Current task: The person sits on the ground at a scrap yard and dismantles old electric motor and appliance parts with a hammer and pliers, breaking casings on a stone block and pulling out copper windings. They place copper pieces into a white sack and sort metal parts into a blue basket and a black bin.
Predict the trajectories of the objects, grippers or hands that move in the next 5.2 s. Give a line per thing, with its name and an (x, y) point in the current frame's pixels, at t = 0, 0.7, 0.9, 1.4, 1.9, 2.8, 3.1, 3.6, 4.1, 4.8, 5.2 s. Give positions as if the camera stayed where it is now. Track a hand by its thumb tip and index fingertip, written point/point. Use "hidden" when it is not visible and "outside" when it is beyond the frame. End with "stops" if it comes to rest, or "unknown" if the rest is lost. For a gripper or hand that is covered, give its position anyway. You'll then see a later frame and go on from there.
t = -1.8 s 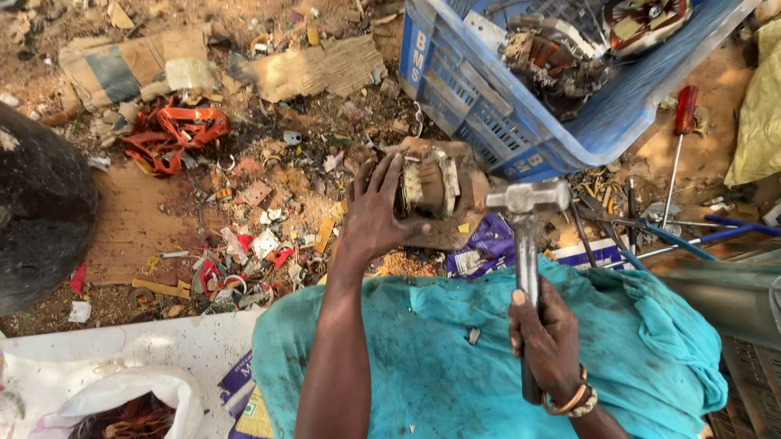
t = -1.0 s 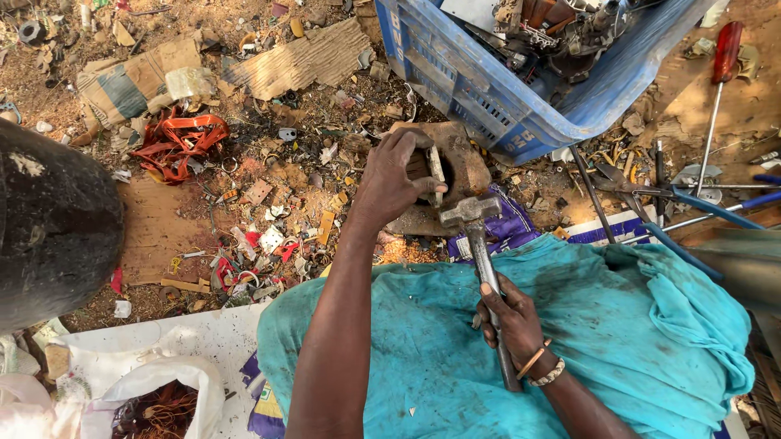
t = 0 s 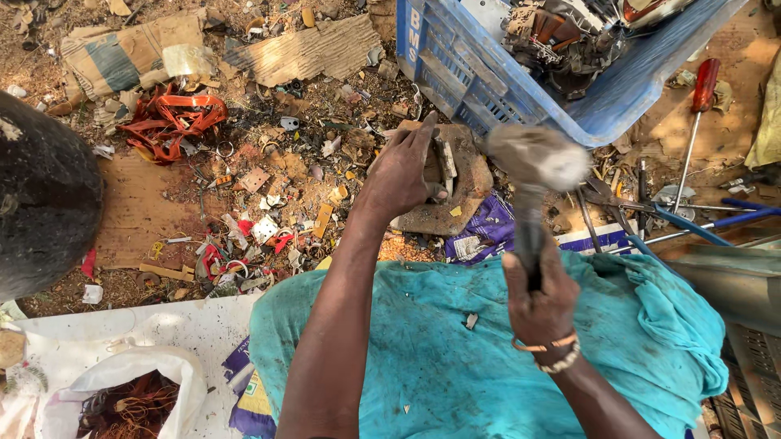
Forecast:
steel hammer: (528, 226) (528, 219) (579, 223) (582, 218) (584, 213) (732, 236) (513, 201) (709, 243) (666, 222) (545, 241) (498, 274)
electric motor with white plastic casing: (438, 163) (438, 166) (439, 163) (440, 163) (440, 165) (440, 166) (437, 168) (432, 168) (429, 168) (423, 172) (423, 172)
left hand: (444, 201)/(429, 111) (436, 184)/(432, 101) (436, 200)/(425, 115) (433, 186)/(423, 107) (434, 191)/(421, 113) (455, 185)/(438, 128) (432, 185)/(415, 107) (425, 196)/(408, 143) (415, 200)/(402, 128) (410, 239)/(407, 229) (411, 362)/(406, 361)
right hand: (504, 251)/(538, 217) (521, 263)/(546, 225) (533, 263)/(571, 224) (531, 250)/(576, 210) (530, 247)/(574, 205) (658, 288)/(656, 250) (501, 229)/(532, 188) (633, 257)/(681, 220) (608, 266)/(631, 230) (533, 270)/(535, 244) (502, 280)/(484, 268)

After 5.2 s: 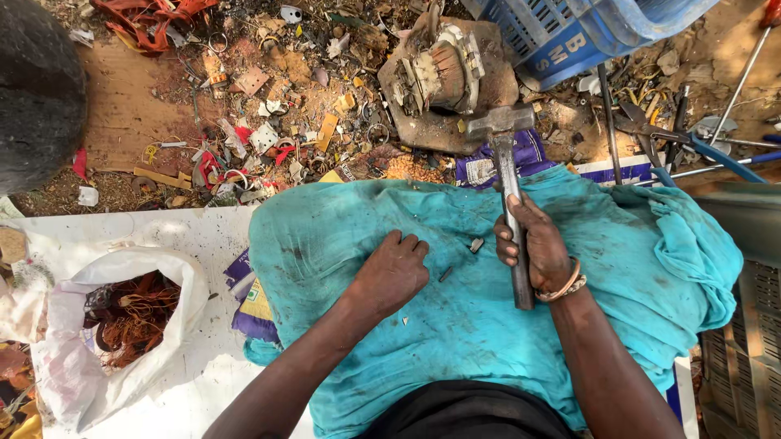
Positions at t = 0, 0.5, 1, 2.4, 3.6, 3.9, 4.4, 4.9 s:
steel hammer: (510, 195) (509, 196) (509, 195) outside (519, 225) stops
electric motor with white plastic casing: (439, 73) (439, 73) (439, 73) (460, 69) (473, 74) (496, 119) (502, 116) (463, 144)
small dark scrap piece: (444, 274) (365, 251) (242, 214) hidden hidden hidden hidden hidden
left hand: (411, 278)/(406, 277) (459, 275)/(456, 269) (270, 193)/(266, 179) (420, 20)/(412, 10) (462, 116)/(437, 40) (474, 134)/(490, 74) (462, 113)/(474, 75) (397, 36)/(391, 25)
right hand: (514, 201)/(496, 190) (515, 195)/(497, 188) (513, 192)/(497, 185) (698, 162)/(724, 121) (504, 207)/(556, 157) (473, 152)/(519, 67) (483, 152)/(530, 74) (468, 197)/(479, 101)

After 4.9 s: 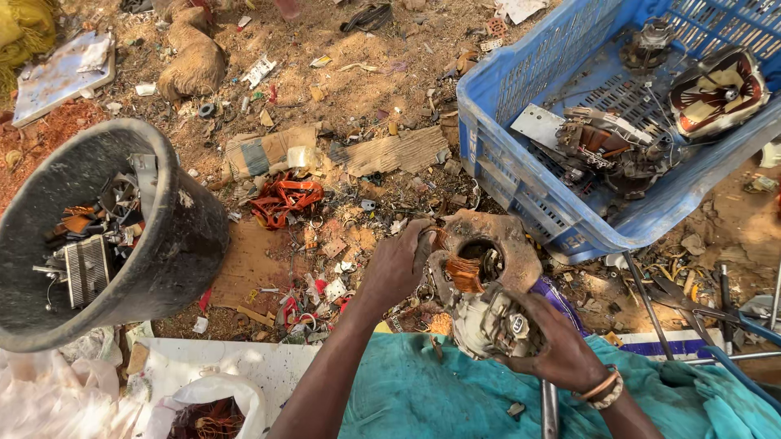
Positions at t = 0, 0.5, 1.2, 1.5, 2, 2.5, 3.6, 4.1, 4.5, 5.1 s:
electric motor with white plastic casing: (491, 317) (488, 274) (484, 301) (491, 327) (501, 296) (501, 296) (502, 305) (507, 320) (500, 326) (497, 307)
copper winding coil: (464, 273) (469, 227) (402, 204) (403, 236) hidden hidden hidden hidden hidden hidden
left hand: (433, 237)/(431, 227) (442, 216)/(443, 205) (372, 196)/(380, 194) (380, 227)/(391, 229) (462, 263)/(456, 252) (489, 289)/(481, 267) (482, 299)/(486, 264) (472, 305)/(470, 274) (473, 278)/(475, 292) (459, 268)/(450, 292)
right hand: (500, 366)/(505, 281) (498, 325)/(502, 271) (501, 340)/(485, 278) (532, 337)/(504, 282) (506, 329)/(505, 269) (488, 306)/(518, 260) (500, 325)/(503, 270) (514, 331)/(504, 279) (509, 330)/(498, 283) (512, 309)/(510, 269)

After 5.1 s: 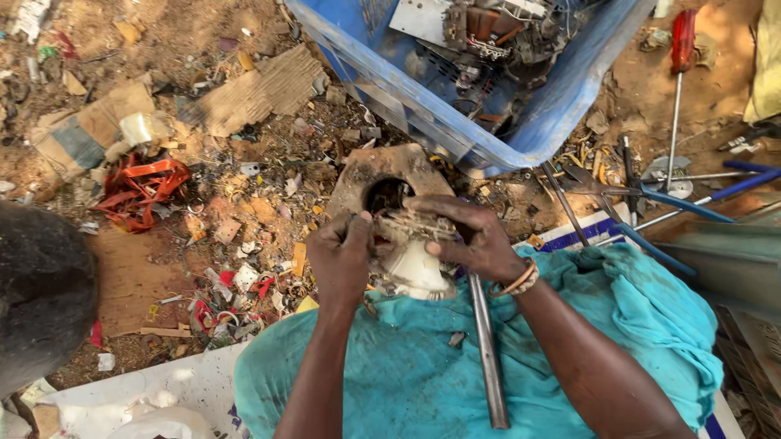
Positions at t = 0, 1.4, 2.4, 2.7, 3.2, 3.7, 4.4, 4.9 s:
electric motor with white plastic casing: (412, 254) (387, 202) (358, 211) (348, 211) (353, 214) (348, 211) (362, 198) (365, 199)
blue-handled cutting pliers: (622, 199) (646, 286) (373, 176) (380, 177) (381, 180) (391, 196) (434, 256) (418, 245)
copper winding coil: hidden hidden hidden hidden hidden (338, 221) (283, 225) (283, 225)
copper winding coil: hidden hidden hidden hidden hidden hidden (345, 229) (301, 239)
left hand: (364, 220)/(363, 248) (357, 226)/(353, 217) (322, 217)/(316, 199) (310, 227)/(301, 205) (318, 220)/(307, 210) (292, 221)/(288, 207) (351, 240)/(342, 219) (352, 252)/(338, 209)
right hand: (427, 252)/(417, 207) (598, 333)/(587, 259) (425, 170)/(353, 158) (436, 179)/(361, 165) (459, 174)/(369, 165) (467, 220)/(400, 174) (456, 302)/(460, 242) (442, 281)/(445, 227)

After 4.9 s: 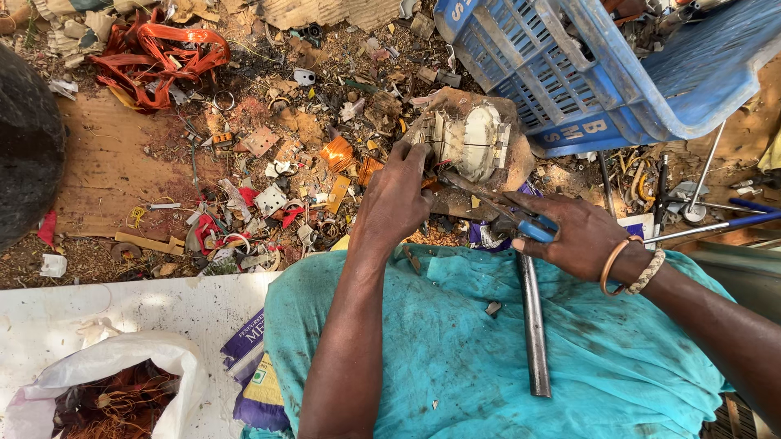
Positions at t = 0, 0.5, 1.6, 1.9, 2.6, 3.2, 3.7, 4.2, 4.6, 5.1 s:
steel hammer: (532, 300) (532, 300) (524, 298) (563, 299) (600, 217) (554, 213) (529, 188) outside (628, 185) (550, 196)
electric motor with white plastic casing: (466, 141) (467, 141) (471, 145) (474, 152) (477, 144) (485, 139) (464, 146) stops
blue-handled cutting pliers: (503, 205) (504, 207) (662, 204) stops
left hand: (425, 197)/(422, 147) (427, 199)/(424, 148) (447, 185)/(440, 109) (453, 187)/(444, 110) (449, 188)/(437, 107) (454, 200)/(449, 115) (330, 103)/(294, 86) (312, 107)/(291, 92) (301, 107)/(284, 97) (299, 112)/(288, 101)
right hand: (513, 247)/(517, 196) (511, 246)/(513, 198) (501, 298)/(529, 266) (541, 295)/(543, 264) (562, 243)/(580, 216) (526, 234)/(541, 212) (521, 229)/(535, 217) outside/(759, 197) (577, 220)/(598, 223) (530, 227)/(553, 223)

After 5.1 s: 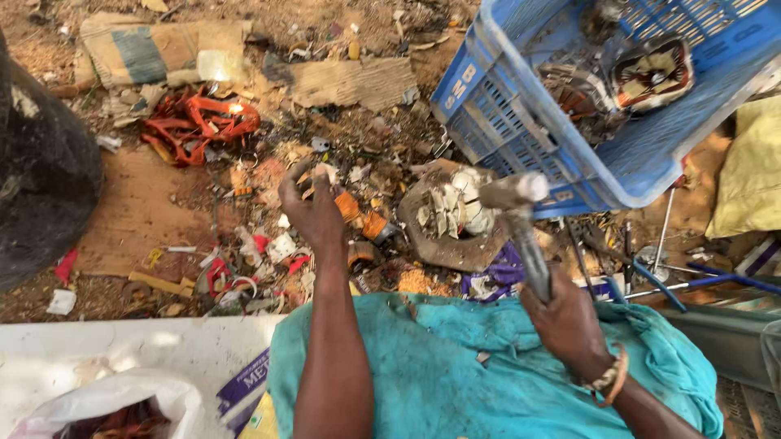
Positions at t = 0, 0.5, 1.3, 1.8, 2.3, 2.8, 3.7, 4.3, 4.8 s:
steel hammer: (531, 250) (505, 249) (506, 369) (513, 374) stops
electric motor with white plastic casing: (454, 204) (454, 204) (454, 204) (454, 204) (440, 208) (455, 227) (419, 227) (440, 235) (432, 233)
broken white plastic fragment: hidden hidden (420, 267) (417, 255) (264, 231) (239, 181) stops
left hand: (320, 174)/(310, 164) (318, 171)/(309, 159) (430, 280)/(411, 253) (423, 265)/(406, 246) (290, 239)/(254, 219) (449, 222)/(446, 182) (338, 181)/(346, 182) (388, 197)/(400, 198) (379, 194)/(392, 196)
right hand: (516, 278)/(535, 275) (485, 268)/(503, 265) (490, 372)/(489, 368) (434, 260)/(446, 200) (454, 228)/(431, 190) (481, 229)/(487, 203) (481, 231)/(477, 229) (487, 241)/(486, 222) (470, 247)/(478, 221)

